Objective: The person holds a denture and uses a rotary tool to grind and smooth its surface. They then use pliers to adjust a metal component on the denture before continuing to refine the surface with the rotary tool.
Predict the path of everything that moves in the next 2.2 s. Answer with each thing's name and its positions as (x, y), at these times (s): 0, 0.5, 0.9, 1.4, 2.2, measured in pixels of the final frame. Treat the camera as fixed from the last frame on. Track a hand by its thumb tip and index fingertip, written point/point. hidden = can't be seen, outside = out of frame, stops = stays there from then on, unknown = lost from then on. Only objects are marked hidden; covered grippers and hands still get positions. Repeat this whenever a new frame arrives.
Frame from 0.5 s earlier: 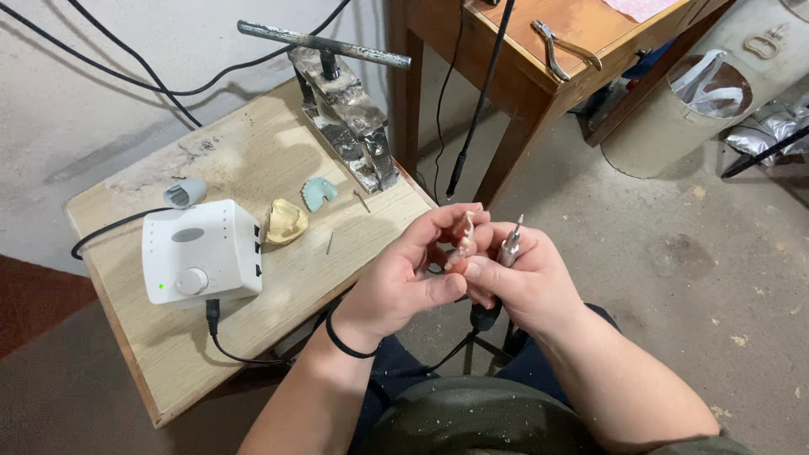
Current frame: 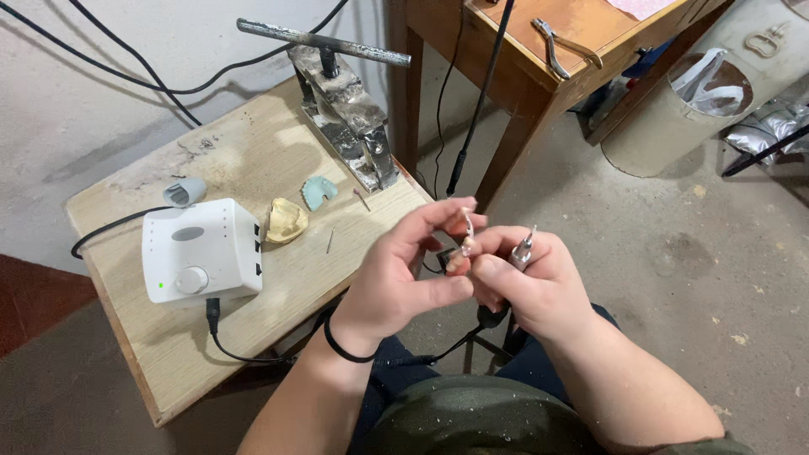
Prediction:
partial denture with metal frame: (464, 245) (470, 239) (468, 243) (462, 226) (457, 258)
black and silver rotary tool: (508, 278) (501, 276) (506, 266) (511, 259) (518, 253)
left hand: (478, 290)/(470, 204) (487, 265)/(466, 206) (469, 249)/(464, 213) (473, 267)/(453, 231) (485, 294)/(469, 215)
right hand: (467, 264)/(464, 264) (480, 252)/(473, 255) (486, 246)/(479, 249) (484, 220)/(485, 240) (473, 232)/(477, 243)

